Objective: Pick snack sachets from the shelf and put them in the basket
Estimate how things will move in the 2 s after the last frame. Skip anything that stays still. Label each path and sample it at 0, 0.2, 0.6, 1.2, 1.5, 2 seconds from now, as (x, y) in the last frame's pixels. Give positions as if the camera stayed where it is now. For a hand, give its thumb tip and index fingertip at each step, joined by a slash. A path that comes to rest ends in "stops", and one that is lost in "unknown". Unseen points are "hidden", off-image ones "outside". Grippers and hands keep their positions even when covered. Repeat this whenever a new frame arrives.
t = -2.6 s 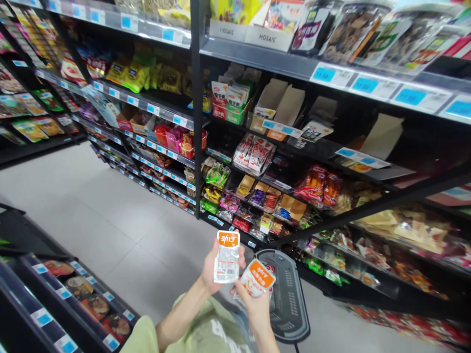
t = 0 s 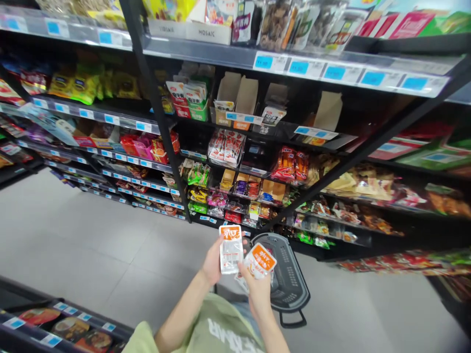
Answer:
orange and white snack sachet: (231, 249) (234, 248) (232, 252) (242, 260) (264, 265) (307, 251)
orange and white snack sachet: (257, 266) (259, 263) (259, 266) (268, 261) (290, 263) (334, 260)
left hand: (227, 235)/(238, 232) (234, 246)/(229, 233) (236, 256)/(229, 235) (243, 263)/(246, 248) (264, 263)/(269, 260) (312, 246)/(304, 244)
right hand: (240, 263)/(245, 261) (246, 260)/(248, 260) (270, 256)/(251, 258) (253, 261)/(254, 257) (270, 257)/(278, 262) (319, 254)/(320, 256)

